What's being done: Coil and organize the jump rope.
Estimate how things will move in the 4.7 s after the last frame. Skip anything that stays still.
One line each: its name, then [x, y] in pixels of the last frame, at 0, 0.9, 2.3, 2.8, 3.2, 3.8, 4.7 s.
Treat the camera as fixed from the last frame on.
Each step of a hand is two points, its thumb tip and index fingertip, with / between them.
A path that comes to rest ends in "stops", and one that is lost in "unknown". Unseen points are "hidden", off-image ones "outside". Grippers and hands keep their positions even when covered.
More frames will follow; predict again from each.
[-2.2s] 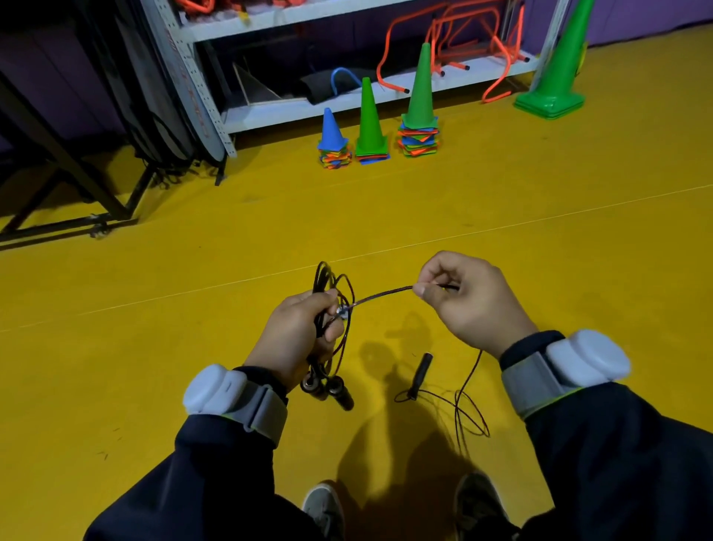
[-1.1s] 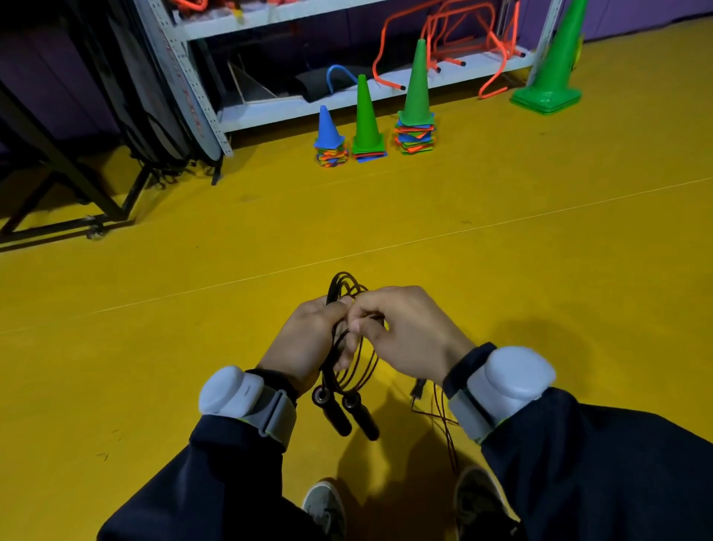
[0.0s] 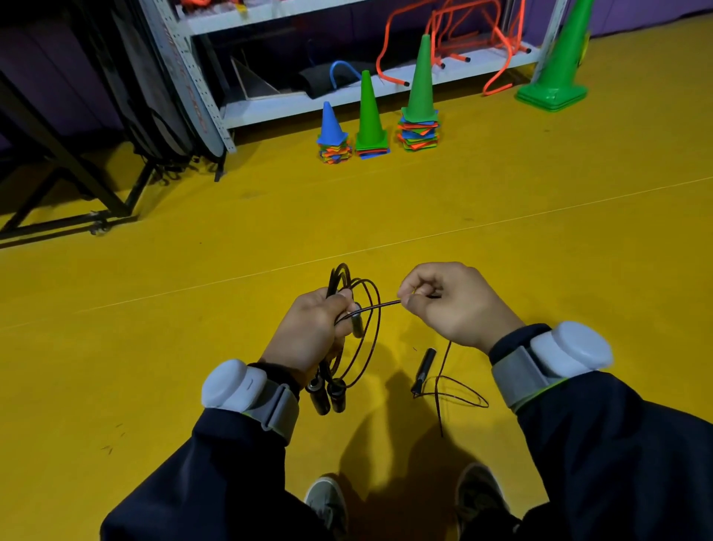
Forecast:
black jump rope bundle: [349, 329] [329, 317] [352, 325] [343, 325] [352, 323] [355, 331] [360, 336]
left hand: [348, 293]/[353, 308] [308, 274]/[324, 278] [355, 288]/[359, 308] [343, 287]/[345, 299] [342, 287]/[338, 302] [345, 292]/[347, 302] [363, 299]/[364, 317]
right hand: [406, 295]/[397, 300] [388, 321]/[378, 329] [360, 297]/[376, 322] [402, 286]/[417, 305] [392, 291]/[406, 309] [364, 308]/[369, 318] [367, 303]/[366, 302]

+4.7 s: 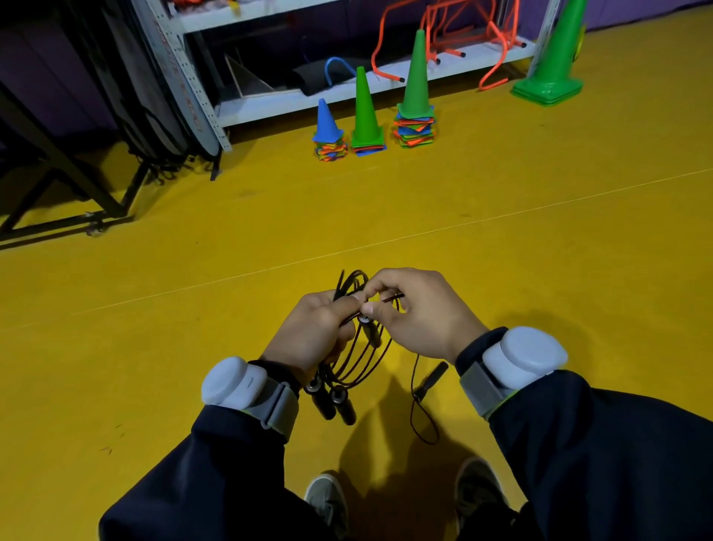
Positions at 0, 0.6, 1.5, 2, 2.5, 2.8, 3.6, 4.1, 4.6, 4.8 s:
black jump rope bundle: [355, 332] [338, 314] [349, 320] [342, 326] [350, 330] [349, 330] [347, 331] [361, 335] [322, 316] [327, 312]
left hand: [358, 296]/[360, 314] [303, 267]/[311, 291] [338, 283]/[340, 304] [345, 293]/[350, 308] [359, 308]/[358, 329] [345, 293]/[350, 312] [348, 294]/[342, 312] [351, 290]/[338, 317] [313, 272]/[329, 275] [331, 277]/[346, 300]
right hand: [362, 299]/[361, 299] [421, 274]/[420, 275] [399, 280]/[400, 286] [367, 300]/[374, 308] [352, 304]/[362, 318] [390, 290]/[399, 304] [417, 287]/[406, 301] [383, 290]/[389, 305] [394, 326]/[384, 335] [359, 331]/[343, 337]

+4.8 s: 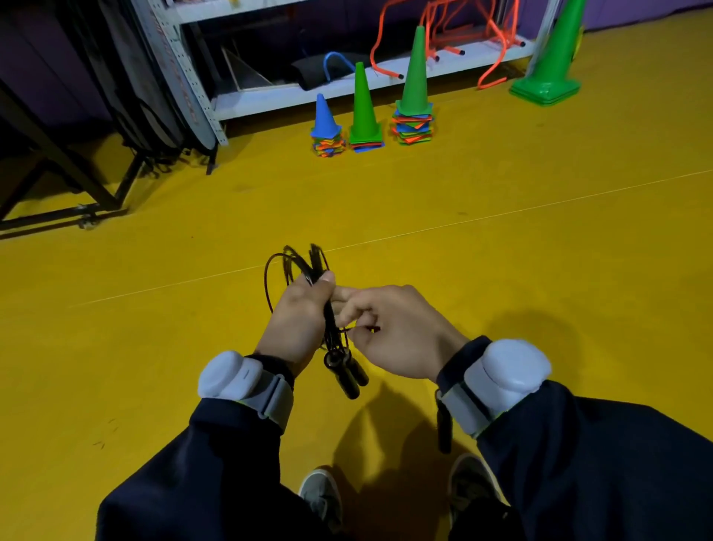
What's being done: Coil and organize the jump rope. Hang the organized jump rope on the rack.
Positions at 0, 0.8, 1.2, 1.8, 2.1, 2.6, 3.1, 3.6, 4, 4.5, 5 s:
black jump rope bundle: [325, 307] [343, 331] [348, 333] [359, 345] [358, 336] [384, 322] [368, 183] outside hidden hidden hidden
left hand: [330, 272]/[345, 295] [347, 285]/[350, 310] [346, 285]/[347, 309] [365, 325]/[359, 330] [381, 307]/[366, 315] [363, 242]/[364, 262] [346, 80]/[348, 64] outside unknown
right hand: [357, 326]/[341, 332] [393, 291]/[385, 304] [361, 306]/[361, 307] [375, 313]/[359, 267] [373, 300]/[363, 270] [392, 248]/[396, 258] [368, 102]/[368, 99] outside unknown

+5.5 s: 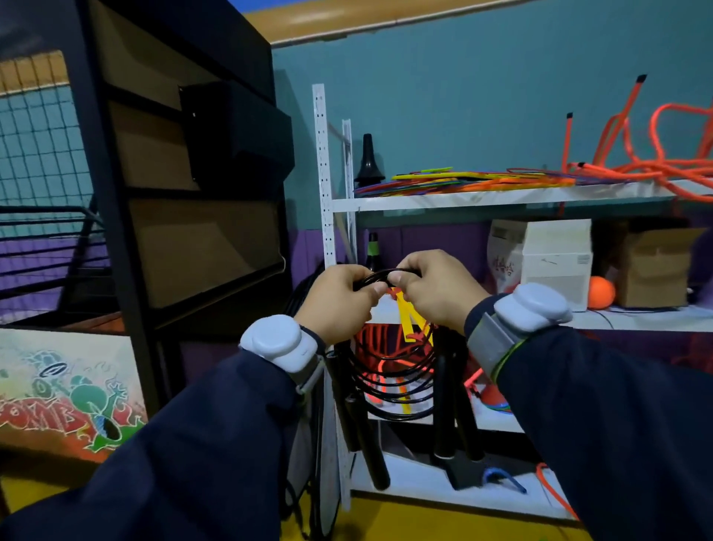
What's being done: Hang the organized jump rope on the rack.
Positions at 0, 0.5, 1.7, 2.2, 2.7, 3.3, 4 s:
black jump rope bundle: [396, 351] [362, 279] [357, 234] stops
left hand: [380, 281]/[377, 299] [354, 238]/[353, 248] [353, 212]/[353, 213] [356, 205]/[355, 205] stops
right hand: [391, 270]/[394, 286] [362, 232]/[364, 243] [360, 210]/[360, 212] [362, 204]/[366, 205] stops

